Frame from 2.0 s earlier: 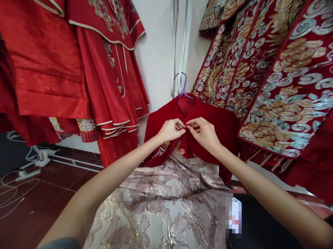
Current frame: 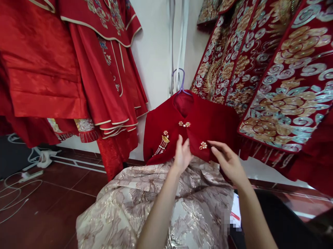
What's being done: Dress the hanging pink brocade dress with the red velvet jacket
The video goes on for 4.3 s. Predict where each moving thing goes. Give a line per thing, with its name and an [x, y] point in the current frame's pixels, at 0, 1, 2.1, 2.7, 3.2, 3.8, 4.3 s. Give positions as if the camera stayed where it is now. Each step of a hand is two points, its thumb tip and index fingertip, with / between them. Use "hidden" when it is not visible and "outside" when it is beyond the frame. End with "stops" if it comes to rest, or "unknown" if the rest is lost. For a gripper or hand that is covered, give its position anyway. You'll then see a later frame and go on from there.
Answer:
left hand: [183, 136]/[201, 137] [240, 190]/[238, 193] unknown
right hand: [215, 150]/[211, 143] [242, 147]/[229, 138] [190, 158]/[186, 154] [184, 155]/[190, 147] [195, 149]/[199, 142] [180, 150]/[181, 144] [178, 152]/[181, 147]

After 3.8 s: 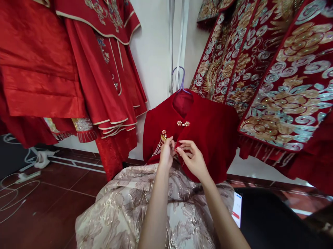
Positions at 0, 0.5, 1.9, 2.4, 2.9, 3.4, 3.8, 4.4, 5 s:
left hand: [172, 137]/[172, 146] [176, 144]/[166, 136] [167, 140]/[166, 134] [168, 140]/[166, 135] [168, 140]/[166, 135] [168, 138]/[166, 134] [165, 139]/[163, 134] [168, 153]/[167, 154] [167, 156]/[169, 156]
right hand: [180, 149]/[181, 143] [177, 151]/[181, 146] [170, 135]/[166, 133] [169, 134]/[165, 133] [169, 135]/[167, 134] [169, 134]/[167, 133] [169, 137]/[169, 129] [177, 155]/[176, 151] [173, 157]/[172, 155]

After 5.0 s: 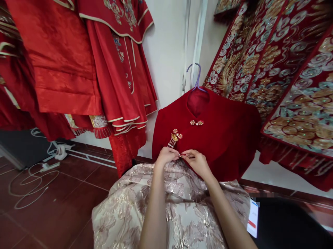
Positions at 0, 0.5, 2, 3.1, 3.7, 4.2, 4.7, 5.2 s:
left hand: [179, 154]/[180, 154] [179, 157]/[180, 154] [183, 160]/[183, 154] [182, 157]/[181, 155] [183, 155]/[182, 154] [187, 154]/[182, 152] [181, 154]/[178, 153] [188, 148]/[185, 147]
right hand: [185, 156]/[183, 154] [184, 153]/[183, 152] [192, 169]/[192, 162] [185, 157]/[186, 158] [185, 156]/[186, 157] [186, 152]/[188, 156] [181, 155]/[184, 158] [194, 155]/[198, 158]

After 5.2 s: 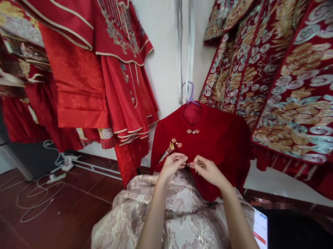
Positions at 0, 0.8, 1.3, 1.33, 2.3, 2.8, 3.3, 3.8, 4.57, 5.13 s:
red velvet jacket: [200, 147] [199, 147] [202, 145] [203, 144] [208, 144] [208, 145] [206, 142] [207, 136] [199, 118] [196, 123]
left hand: [186, 158]/[184, 156] [174, 143]/[175, 143] [178, 142]/[178, 144] [178, 143]/[178, 144] [197, 134]/[195, 135] [195, 131]/[194, 131] [189, 132]/[185, 130] [174, 141]/[171, 143] [162, 124]/[158, 119] [162, 133]/[155, 129]
right hand: [192, 165]/[196, 167] [191, 166]/[194, 169] [190, 166]/[194, 169] [190, 166]/[194, 169] [196, 171]/[198, 173] [196, 170]/[199, 172] [209, 175]/[213, 179] [182, 141]/[193, 129] [227, 116]/[232, 116] unknown

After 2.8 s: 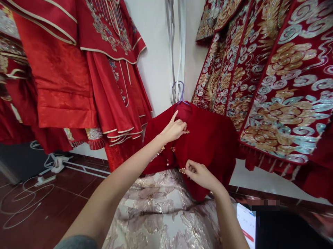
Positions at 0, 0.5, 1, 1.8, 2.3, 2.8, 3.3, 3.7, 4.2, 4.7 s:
red velvet jacket: [193, 147] [192, 143] [192, 137] [186, 117] [184, 123] [146, 158] stops
pink brocade dress: [168, 211] [168, 211] [168, 211] [168, 211] [168, 211] [173, 187] [174, 189] [167, 193] [172, 196] [176, 197]
left hand: [186, 131]/[184, 131] [179, 132]/[176, 130] [165, 141]/[162, 143] [153, 123]/[150, 119] [153, 133]/[146, 129] [161, 119]/[152, 117] [154, 120]/[151, 122] [143, 133]/[144, 132] [158, 122]/[159, 130] [163, 123]/[163, 126]
right hand: [185, 171]/[188, 173] [198, 176]/[202, 179] [172, 141]/[184, 129] [217, 116]/[222, 116] unknown

